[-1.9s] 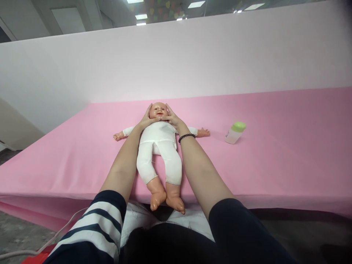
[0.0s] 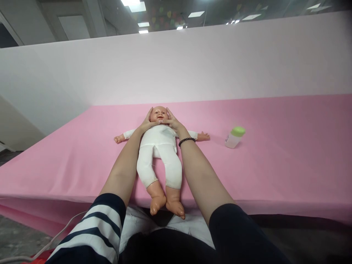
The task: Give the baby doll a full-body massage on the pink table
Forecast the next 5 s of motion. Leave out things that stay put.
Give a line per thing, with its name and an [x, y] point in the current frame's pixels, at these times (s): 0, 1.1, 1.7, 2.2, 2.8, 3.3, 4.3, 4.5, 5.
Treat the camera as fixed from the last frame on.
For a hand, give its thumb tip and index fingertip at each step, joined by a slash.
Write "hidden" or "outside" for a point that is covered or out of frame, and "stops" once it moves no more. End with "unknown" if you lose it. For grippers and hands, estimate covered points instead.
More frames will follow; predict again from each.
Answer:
small clear bottle with green cap: [234, 137] [234, 137] [234, 137] [221, 136] [207, 135] [191, 138] stops
left hand: [161, 122]/[152, 107] [160, 121]/[152, 107] [160, 119]/[152, 108] [164, 113]/[152, 103] [187, 102]/[189, 111] [182, 111]/[191, 119] stops
right hand: [161, 122]/[167, 107] [161, 116]/[167, 109] [172, 125]/[173, 115] [224, 121]/[236, 112] [204, 131]/[205, 125] [185, 134]/[184, 121] [185, 132]/[187, 115] [184, 132]/[184, 119] [185, 133]/[185, 117]

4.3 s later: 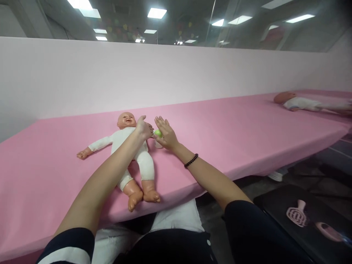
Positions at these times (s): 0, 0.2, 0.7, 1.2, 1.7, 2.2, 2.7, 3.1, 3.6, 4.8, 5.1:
small clear bottle with green cap: [159, 139] [158, 139] [157, 140] [156, 140] [168, 131] [185, 130] stops
left hand: [147, 115]/[155, 124] [147, 115]/[155, 125] [147, 116]/[155, 124] [146, 116]/[155, 121] [64, 79]/[82, 86] [94, 92]/[91, 102] [129, 138]/[132, 134] [128, 140]/[126, 132] [117, 136]/[119, 138] [124, 140]/[128, 138] [126, 141]/[129, 134]
right hand: [152, 135]/[152, 120] [152, 136]/[150, 124] [152, 137]/[150, 122] [152, 138]/[149, 125] [168, 124]/[165, 121] [183, 124]/[185, 121] [130, 136]/[125, 136] [127, 140]/[126, 133] [139, 135]/[137, 136] [133, 140]/[128, 138] [129, 143]/[127, 134]

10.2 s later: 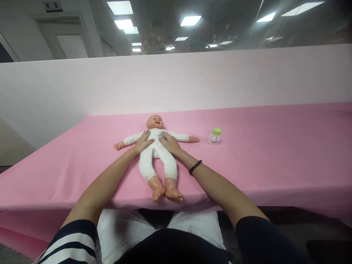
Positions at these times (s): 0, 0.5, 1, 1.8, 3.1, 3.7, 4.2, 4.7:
left hand: [154, 139]/[151, 131] [152, 137]/[152, 138] [155, 140]/[156, 133] [143, 137]/[141, 134] [128, 137]/[118, 130] [131, 128]/[131, 129] [134, 130]/[130, 129] [144, 138]/[146, 131]
right hand: [159, 138]/[160, 132] [163, 137]/[160, 139] [156, 139]/[156, 132] [172, 134]/[174, 134] [187, 133]/[190, 128] unknown

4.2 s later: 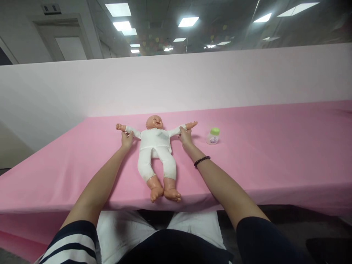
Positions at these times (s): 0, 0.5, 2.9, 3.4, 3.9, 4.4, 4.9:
left hand: [133, 130]/[129, 130] [143, 139]/[145, 131] [140, 134]/[139, 127] [133, 137]/[132, 133] [141, 133]/[138, 127] [143, 140]/[147, 133] [132, 134]/[131, 132]
right hand: [180, 127]/[185, 124] [165, 137]/[160, 130] [167, 131]/[168, 125] [189, 129]/[183, 130] [173, 129]/[177, 122] [167, 143]/[161, 136] [184, 130]/[186, 129]

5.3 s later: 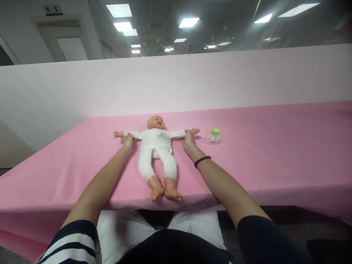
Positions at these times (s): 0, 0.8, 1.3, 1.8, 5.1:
left hand: [130, 133]/[128, 133] [144, 139]/[147, 132] [128, 134]/[128, 133] [136, 129]/[133, 127] [140, 131]/[137, 127]
right hand: [185, 131]/[189, 128] [165, 140]/[161, 132] [186, 129]/[187, 129] [179, 125]/[181, 123] [173, 128]/[176, 123]

